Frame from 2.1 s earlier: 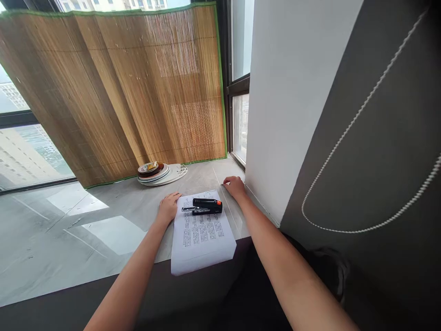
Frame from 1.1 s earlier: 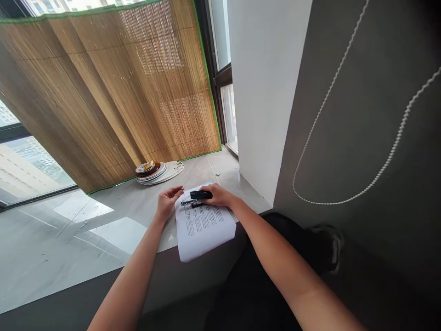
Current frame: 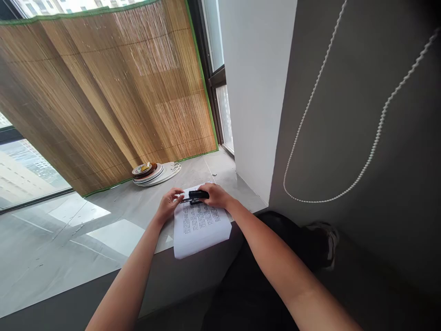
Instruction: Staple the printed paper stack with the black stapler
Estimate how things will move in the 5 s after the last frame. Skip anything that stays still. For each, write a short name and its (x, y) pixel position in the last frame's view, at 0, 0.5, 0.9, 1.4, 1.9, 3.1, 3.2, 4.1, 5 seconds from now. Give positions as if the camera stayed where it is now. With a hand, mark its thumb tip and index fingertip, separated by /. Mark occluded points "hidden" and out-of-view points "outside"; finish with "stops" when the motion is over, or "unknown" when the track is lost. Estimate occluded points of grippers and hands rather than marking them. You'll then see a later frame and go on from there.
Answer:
black stapler: (198, 197) (199, 195) (199, 195) (207, 192) (198, 195) (210, 179) (209, 180) (205, 182) (206, 178)
left hand: (184, 195)/(185, 194) (188, 200)/(188, 198) (189, 200)/(189, 196) (188, 201)/(189, 201) (190, 199)/(185, 199) (213, 202)/(216, 189) stops
right hand: (201, 200)/(198, 195) (200, 199)/(198, 194) (200, 199)/(198, 193) (209, 196)/(204, 191) (200, 200)/(196, 193) (211, 183)/(205, 178) (210, 183)/(203, 178) (210, 183)/(202, 182) (215, 182)/(205, 177)

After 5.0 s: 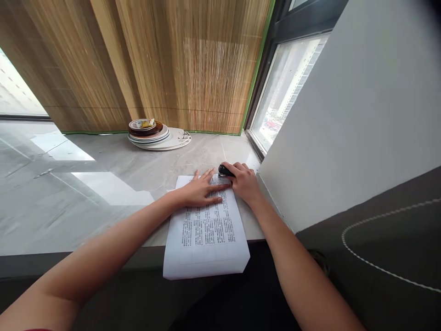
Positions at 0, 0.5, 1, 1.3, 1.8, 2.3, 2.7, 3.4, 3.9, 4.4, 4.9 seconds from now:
black stapler: (227, 171) (211, 178) (189, 192) (189, 192) (189, 192) (206, 192) (201, 193) (202, 194) (200, 192) (211, 168) (220, 180)
left hand: (222, 203)/(228, 187) (182, 151)/(184, 162) (173, 150)/(166, 159) (161, 144)/(153, 154) (156, 143)/(148, 153) (200, 170)/(187, 176) (201, 170)/(190, 177) (187, 151)/(194, 165) (190, 151)/(195, 165) (184, 152)/(201, 156) (186, 162)/(191, 155)
right hand: (231, 176)/(220, 165) (211, 181)/(210, 167) (226, 166)/(227, 164) (185, 173)/(194, 165) (197, 175)/(200, 170) (201, 190)/(208, 185) (204, 199)/(197, 189) (221, 194)/(204, 178) (202, 200)/(197, 185) (215, 177)/(201, 171) (219, 187)/(217, 173)

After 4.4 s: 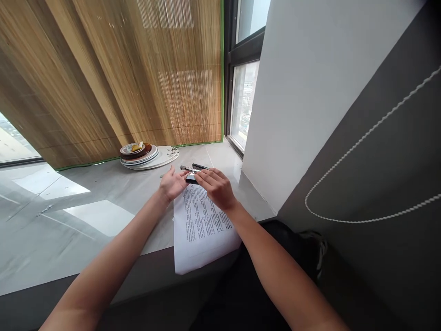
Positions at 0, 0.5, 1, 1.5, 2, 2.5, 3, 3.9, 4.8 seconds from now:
black stapler: (198, 174) (209, 184) (207, 196) (207, 196) (207, 196) (204, 195) (203, 187) (211, 184) (212, 183)
small strip of staples: hidden (177, 177) (194, 170) (211, 163) hidden hidden hidden hidden hidden
small strip of staples: (162, 177) hidden hidden hidden hidden (174, 172) (177, 172) (186, 167) (195, 180)
left hand: (174, 166)/(189, 166) (177, 174)/(181, 167) (181, 179)/(186, 164) (177, 175)/(181, 165) (165, 179)/(168, 178) (177, 169)/(180, 170) (179, 169)/(178, 170) (187, 167)/(187, 167) (199, 184)/(199, 183)
right hand: (204, 181)/(191, 178) (208, 189)/(205, 177) (194, 179)/(186, 173) (208, 165)/(205, 163) (219, 169)/(218, 163) (204, 203)/(205, 197) (200, 193)/(205, 188) (211, 188)/(212, 184) (212, 187)/(213, 183)

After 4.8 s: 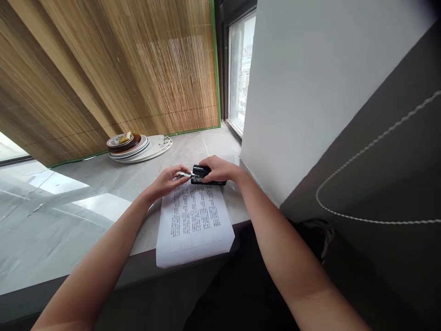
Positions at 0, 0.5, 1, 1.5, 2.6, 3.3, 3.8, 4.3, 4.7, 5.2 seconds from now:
black stapler: (206, 175) (207, 175) (209, 173) (212, 172) (226, 164) (211, 168) (208, 168) (207, 170) (207, 172) (215, 156)
left hand: (189, 178)/(191, 176) (189, 177)/(190, 176) (188, 177)/(189, 175) (185, 178)/(188, 175) (195, 181)/(197, 174) (199, 191)/(209, 182) stops
right hand: (204, 181)/(205, 176) (204, 181)/(206, 176) (206, 180)/(208, 174) (211, 179)/(212, 174) (220, 168)/(224, 164) (207, 174)/(201, 169) (204, 172)/(200, 175) (205, 173)/(200, 177) (206, 176)/(204, 179) (220, 159)/(215, 149)

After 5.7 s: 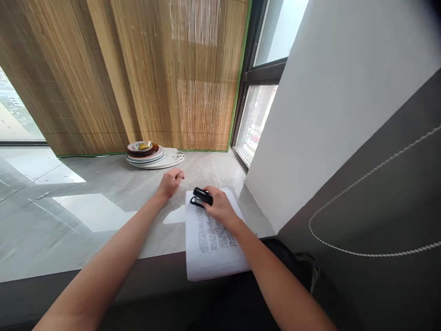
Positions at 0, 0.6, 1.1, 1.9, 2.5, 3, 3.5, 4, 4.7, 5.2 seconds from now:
black stapler: (202, 198) (179, 201) (179, 201) (199, 200) (198, 200) (217, 182) (200, 186) (204, 198) (204, 205) (204, 205)
printed paper stack: (215, 234) (215, 234) (215, 234) (215, 234) (215, 234) (212, 223) (205, 226) stops
left hand: (183, 173)/(184, 180) (148, 157)/(146, 167) (153, 160)/(150, 170) (193, 181)/(187, 190) (189, 176)/(188, 184) (197, 199)/(198, 192) (188, 173)/(198, 179) (179, 178)/(179, 170) (185, 170)/(185, 163) (161, 184)/(164, 181)
right hand: (202, 204)/(199, 194) (178, 190)/(181, 184) (194, 190)/(193, 186) (202, 203)/(196, 194) (204, 200)/(199, 193) (216, 188)/(216, 178) (212, 191)/(199, 191) (205, 205)/(202, 194) (196, 173)/(194, 172) (221, 179)/(219, 176)

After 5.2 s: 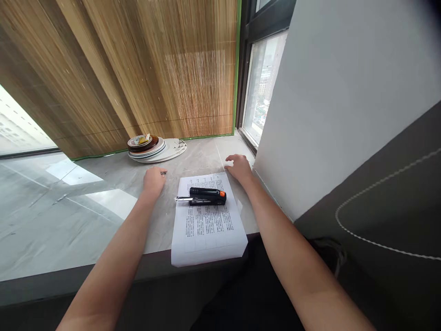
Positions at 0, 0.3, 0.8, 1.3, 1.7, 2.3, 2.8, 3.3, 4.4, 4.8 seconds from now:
black stapler: (206, 197) (206, 197) (199, 194) (213, 179) (214, 181) (223, 177) (210, 182) (236, 173) (220, 176) (219, 177)
small strip of staples: (165, 172) (165, 171) (181, 167) (191, 166) (200, 180) hidden hidden hidden hidden hidden
left hand: (164, 178)/(167, 174) (167, 174)/(167, 172) (184, 163)/(185, 166) (193, 168)/(192, 166) (202, 183)/(204, 180) (201, 184)/(204, 182) (204, 180)/(201, 175) (207, 187)/(211, 178) (214, 200)/(223, 189) (215, 198)/(224, 189)
right hand: (226, 166)/(223, 163) (212, 171)/(211, 173) (197, 200)/(195, 192) (214, 182)/(210, 174) (215, 183)/(211, 176) (222, 181)/(216, 173) (210, 184)/(203, 178) (234, 176)/(228, 166) (219, 177)/(209, 171) (219, 178)/(211, 178)

